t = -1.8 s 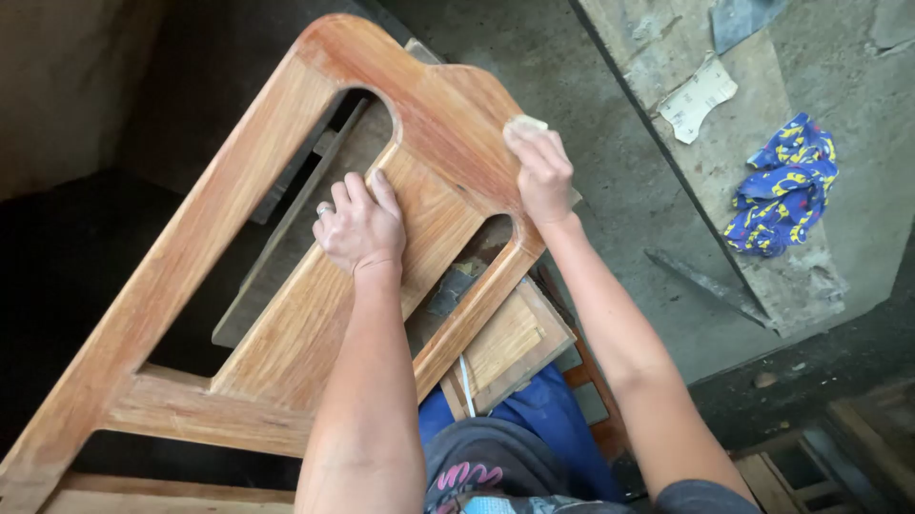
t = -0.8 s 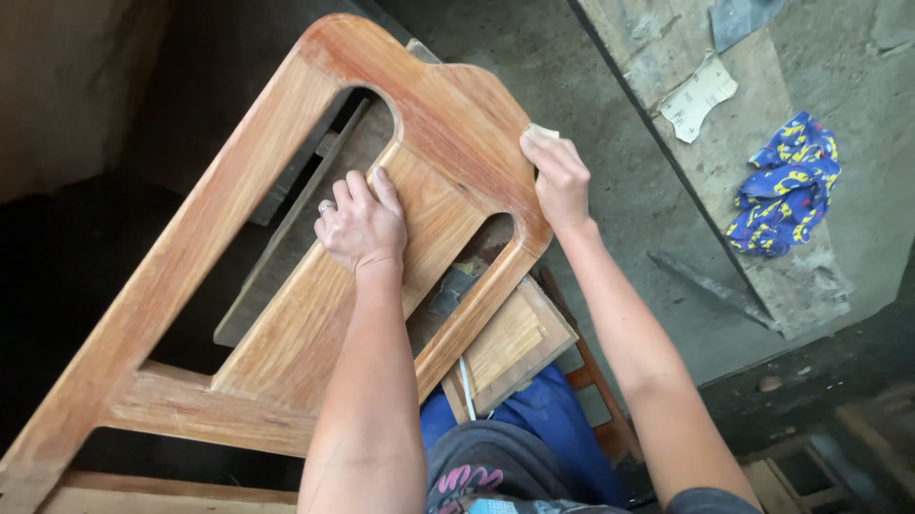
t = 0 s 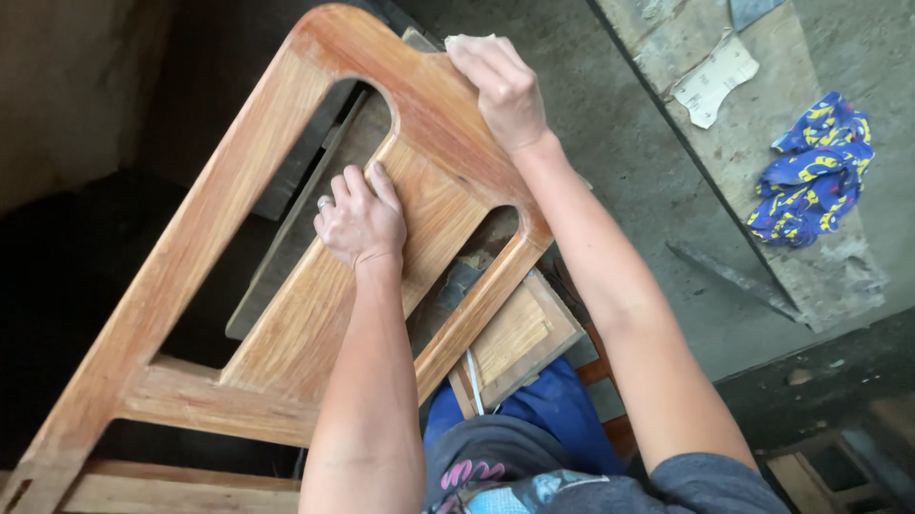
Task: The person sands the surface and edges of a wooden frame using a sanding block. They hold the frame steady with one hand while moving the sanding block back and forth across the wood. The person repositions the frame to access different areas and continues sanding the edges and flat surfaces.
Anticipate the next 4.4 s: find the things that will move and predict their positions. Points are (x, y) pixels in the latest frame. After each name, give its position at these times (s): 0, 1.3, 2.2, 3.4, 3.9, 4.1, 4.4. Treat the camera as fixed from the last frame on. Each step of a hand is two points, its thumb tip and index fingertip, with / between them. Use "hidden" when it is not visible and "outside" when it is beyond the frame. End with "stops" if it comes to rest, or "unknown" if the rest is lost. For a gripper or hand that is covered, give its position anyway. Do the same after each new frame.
wooden frame with slots: (317, 288) (313, 290) (313, 323) (328, 330) (324, 328) (326, 322) (327, 321)
small folded sandpaper pad: (466, 44) (520, 172) (518, 183) (528, 229) (541, 244) (542, 246) (529, 238)
right hand: (465, 57)/(450, 51) (513, 190)/(499, 184) (513, 197)/(503, 194) (527, 238)/(534, 237) (540, 251)/(550, 251) (541, 254)/(550, 253) (527, 244)/(535, 242)

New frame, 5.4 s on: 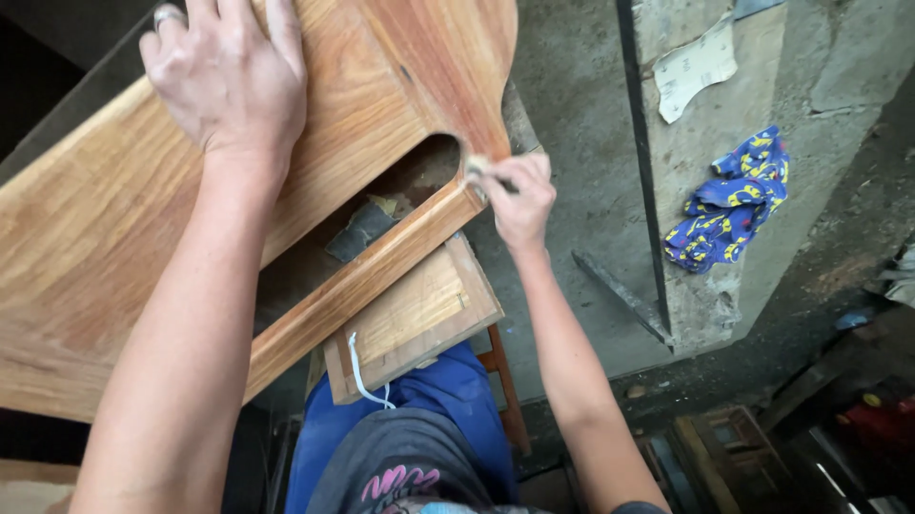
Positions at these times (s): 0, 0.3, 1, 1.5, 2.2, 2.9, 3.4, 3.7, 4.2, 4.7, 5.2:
wooden frame with slots: (136, 214) (125, 211) (123, 220) (119, 218) (96, 199) (100, 161) (106, 154) (116, 157) (122, 160) (124, 153) (129, 144)
small folded sandpaper pad: (476, 168) (476, 157) (481, 118) (543, 135) (512, 121) (512, 59) (529, 8) (515, 69) (523, 42) outside outside
left hand: outside/(242, 24) outside/(242, 22) outside/(237, 12) outside/(229, 14) outside outside/(230, 1) outside outside stops
right hand: (473, 177)/(484, 175) (472, 166)/(480, 165) (477, 130)/(488, 130) (539, 139)/(547, 141) (509, 126)/(509, 136) (506, 65)/(506, 56) (523, 34)/(526, 14) (507, 83)/(507, 65) (516, 50)/(512, 46) outside outside

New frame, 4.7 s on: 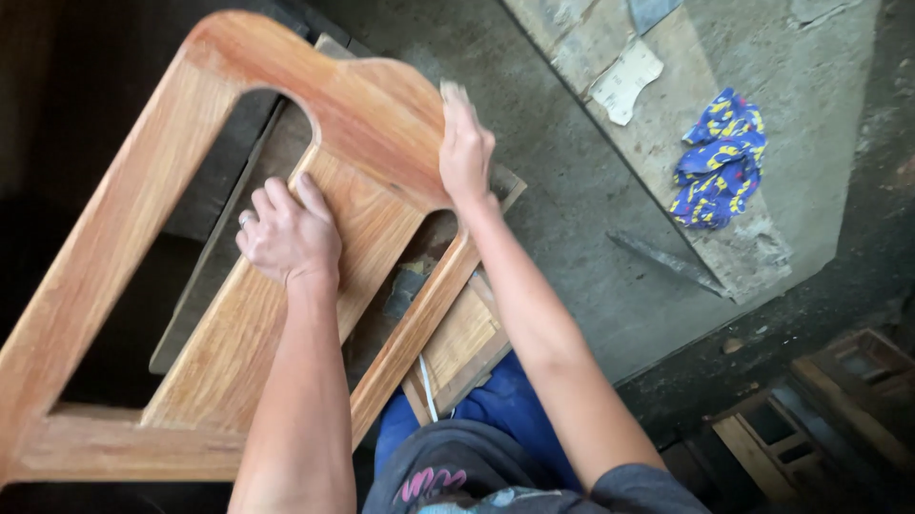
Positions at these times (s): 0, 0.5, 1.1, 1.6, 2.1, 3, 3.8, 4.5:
small folded sandpaper pad: (449, 91) (415, 55) (446, 89) (457, 104) (438, 132) (402, 96) (378, 58) (425, 136)
right hand: (453, 113)/(451, 91) (422, 90)/(412, 64) (448, 102)/(439, 86) (458, 126)/(442, 103) (442, 142)/(424, 127) (434, 105)/(394, 91) (406, 85)/(376, 71) (441, 143)/(410, 132)

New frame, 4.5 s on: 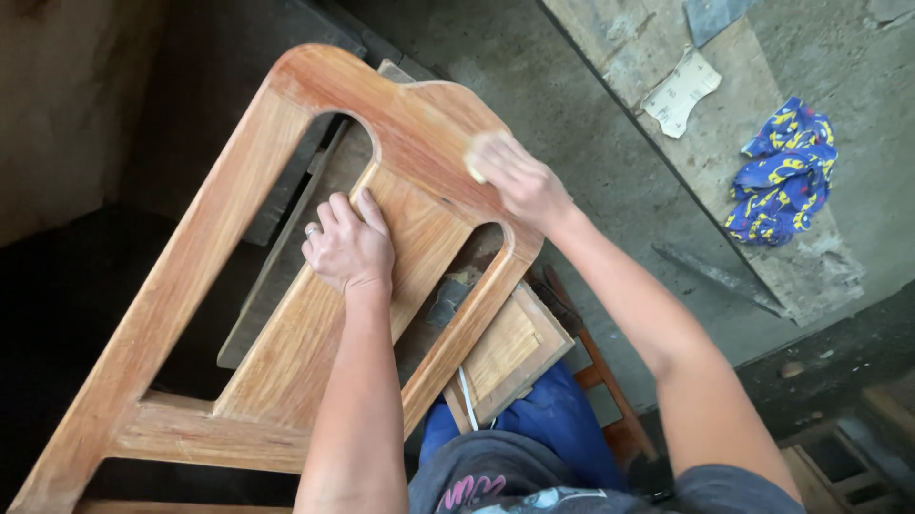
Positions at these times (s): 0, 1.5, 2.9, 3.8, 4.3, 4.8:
wooden frame with slots: (312, 320) (312, 321) (310, 321) (302, 322) (298, 315) (287, 314)
small folded sandpaper pad: (479, 158) (443, 210) (421, 130) (485, 153) (430, 142) (383, 107)
left hand: (368, 193)/(346, 206) (368, 192)/(347, 208) (366, 194)/(347, 210) (369, 193)/(344, 189) (366, 192)/(340, 188) (350, 185)/(330, 193)
right hand: (494, 165)/(465, 155) (462, 214)/(428, 206) (445, 152)/(418, 133) (495, 157)/(476, 144) (445, 148)/(417, 136) (397, 117)/(374, 103)

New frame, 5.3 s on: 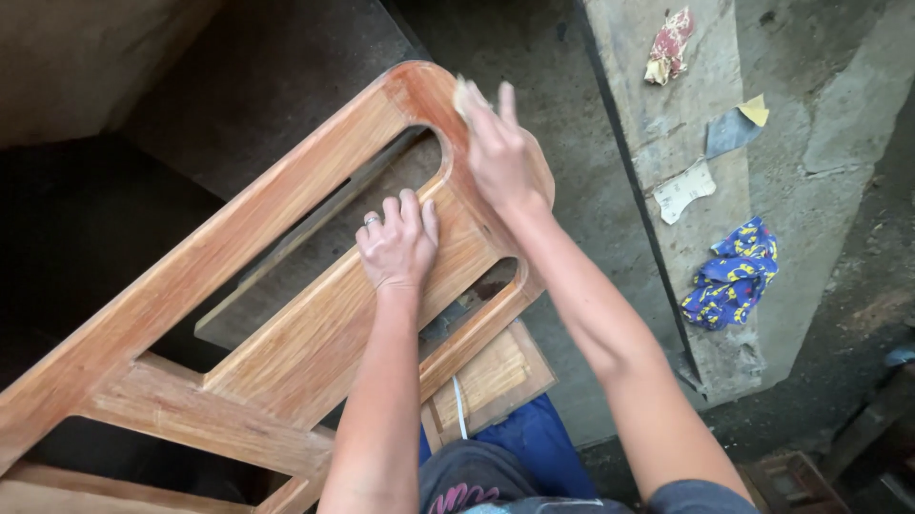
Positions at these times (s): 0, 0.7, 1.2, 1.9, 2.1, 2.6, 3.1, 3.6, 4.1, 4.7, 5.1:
wooden frame with slots: (336, 308) (335, 312) (329, 312) (318, 315) (318, 315) (321, 319) (322, 315) (325, 313) (332, 309) (338, 309) (341, 311)
small folded sandpaper pad: (463, 97) (452, 86) (413, 70) (384, 60) (388, 59) (399, 65) (414, 56) (473, 115) (443, 78) (425, 54) (501, 136)
right hand: (478, 116)/(462, 90) (471, 111)/(453, 79) (426, 91)/(420, 61) (398, 85)/(375, 61) (406, 90)/(377, 61) (419, 87)/(390, 56) (416, 83)/(399, 59) (479, 127)/(472, 102) (460, 108)/(445, 73) (438, 82)/(428, 47) (513, 154)/(499, 125)

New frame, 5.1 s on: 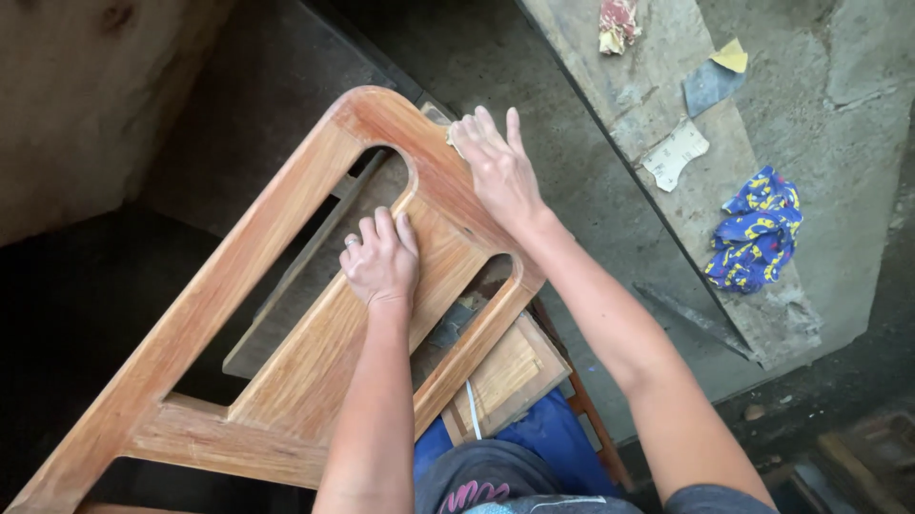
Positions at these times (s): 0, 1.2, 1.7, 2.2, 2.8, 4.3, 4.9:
small folded sandpaper pad: (456, 137) (387, 120) (385, 144) (423, 165) (322, 87) (406, 151) (445, 188)
right hand: (472, 152)/(451, 127) (414, 142)/(388, 122) (415, 161)/(380, 145) (440, 176)/(409, 160) (356, 109)/(323, 86) (429, 171)/(395, 155) (442, 204)/(431, 182)

